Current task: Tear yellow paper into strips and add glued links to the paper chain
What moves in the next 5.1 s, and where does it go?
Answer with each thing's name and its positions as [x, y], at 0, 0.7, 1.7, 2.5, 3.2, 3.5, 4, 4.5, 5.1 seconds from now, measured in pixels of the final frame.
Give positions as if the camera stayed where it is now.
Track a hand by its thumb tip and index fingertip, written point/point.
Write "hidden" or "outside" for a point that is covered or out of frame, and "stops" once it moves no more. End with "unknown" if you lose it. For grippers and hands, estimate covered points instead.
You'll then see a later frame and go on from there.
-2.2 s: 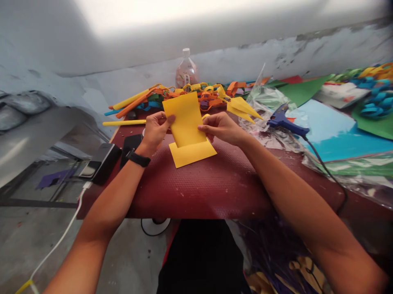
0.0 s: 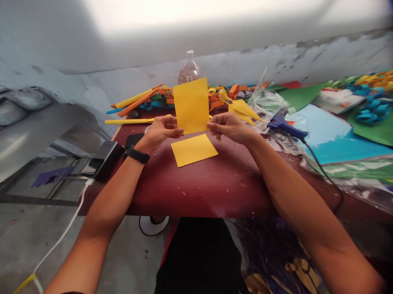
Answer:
yellow paper sheet: [192, 106] [196, 130] [195, 135] [192, 136] [199, 125] [200, 121] [202, 116] [196, 112] [205, 131]
left hand: [187, 132]/[180, 124] [190, 124]/[189, 124] [186, 117]/[183, 125] [181, 111]/[181, 120] [192, 127]/[186, 128] [192, 131]/[185, 129] [187, 131]/[182, 129] [175, 119]/[170, 111] [185, 126]/[180, 121]
right hand: [206, 125]/[213, 131] [202, 124]/[211, 131] [206, 117]/[213, 127] [204, 118]/[209, 128] [212, 108]/[218, 120] [215, 105]/[219, 117] [217, 101]/[221, 115] [214, 105]/[222, 112] [210, 115]/[217, 116]

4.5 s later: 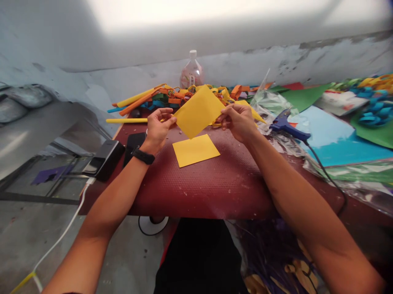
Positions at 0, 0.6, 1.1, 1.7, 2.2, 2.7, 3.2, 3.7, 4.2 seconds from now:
yellow paper sheet: [198, 112] [207, 132] [203, 139] [203, 139] [202, 123] [200, 138] [199, 123] [197, 116] [199, 110]
left hand: [177, 118]/[173, 111] [188, 125]/[182, 121] [198, 129]/[192, 126] [195, 123]/[193, 126] [184, 116]/[182, 119] [199, 122]/[193, 124] [177, 112]/[172, 115] [179, 112]/[172, 113] [192, 131]/[184, 119]
right hand: [218, 105]/[225, 112] [213, 115]/[220, 117] [198, 126]/[196, 126] [203, 122]/[202, 127] [237, 103]/[235, 105] [194, 122]/[192, 123] [223, 113]/[224, 116] [209, 112]/[218, 117] [215, 110]/[223, 113]

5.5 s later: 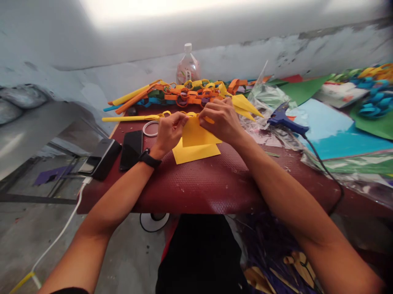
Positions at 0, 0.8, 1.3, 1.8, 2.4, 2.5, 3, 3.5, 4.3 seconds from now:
yellow paper sheet: [198, 133] [196, 133] [194, 123] [190, 126] [193, 121] [192, 119] [193, 124] [192, 122] [188, 120]
left hand: [191, 118]/[189, 123] [194, 121]/[190, 122] [174, 107]/[173, 114] [190, 115]/[186, 117] [181, 110]/[178, 114] [176, 107]/[174, 112] [191, 116]/[189, 120] [181, 108]/[179, 113] [170, 113]/[168, 114]
right hand: [199, 117]/[198, 123] [193, 119]/[190, 123] [212, 109]/[210, 112] [192, 118]/[188, 117] [207, 110]/[205, 113] [213, 107]/[212, 112] [194, 119]/[190, 120] [205, 113]/[206, 117] [191, 131]/[187, 126]

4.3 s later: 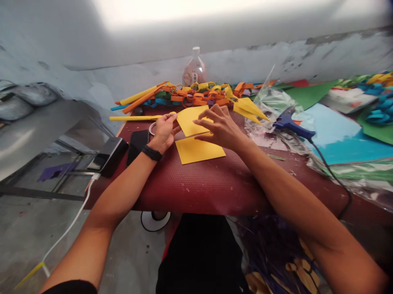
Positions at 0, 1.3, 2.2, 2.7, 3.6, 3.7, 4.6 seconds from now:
yellow paper sheet: [193, 121] [203, 148] [202, 158] [206, 151] [201, 128] [200, 125] [210, 116]
left hand: [176, 114]/[174, 115] [193, 126]/[192, 126] [199, 130]/[195, 135] [194, 131]/[190, 131] [186, 118]/[182, 119] [179, 113]/[177, 116] [185, 113]/[177, 111]
right hand: [197, 131]/[193, 127] [206, 116]/[207, 112] [192, 133]/[199, 135] [202, 127]/[210, 131] [211, 116]/[213, 109] [211, 114]/[213, 111] [210, 117]/[211, 107]

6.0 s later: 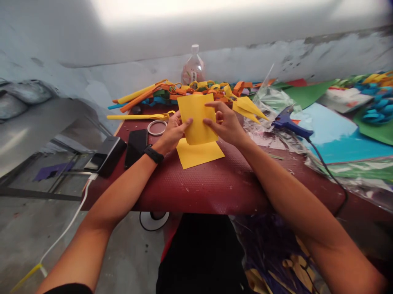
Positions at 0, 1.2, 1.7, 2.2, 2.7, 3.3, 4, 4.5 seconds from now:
yellow paper sheet: [198, 119] [202, 148] [202, 148] [202, 148] [201, 131] [207, 122] [202, 118] [205, 122]
yellow paper half sheet: [196, 119] [200, 152] stops
left hand: [196, 111]/[194, 111] [197, 151]/[194, 137] [196, 150]/[194, 136] [189, 137]/[191, 137] [189, 125]/[188, 125] [194, 126]/[189, 123] [198, 126]/[192, 120] [211, 135]/[202, 125]

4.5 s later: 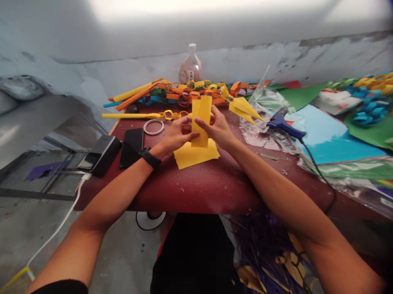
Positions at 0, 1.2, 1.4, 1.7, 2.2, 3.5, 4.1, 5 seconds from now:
yellow paper sheet: [201, 122] [199, 127] [199, 127] [200, 131] [196, 135] [195, 138] [197, 127] [194, 114]
left hand: [207, 135]/[198, 125] [203, 128]/[199, 129] [203, 130]/[199, 129] [204, 129]/[199, 128] [199, 119]/[190, 122] [193, 113]/[187, 123] [199, 120]/[191, 124] [197, 122]/[187, 122]
right hand: [196, 117]/[199, 111] [200, 115]/[206, 122] [200, 115]/[206, 122] [201, 113]/[206, 121] [197, 114]/[205, 123] [196, 118]/[204, 128] [199, 115]/[206, 125] [193, 126]/[205, 134]

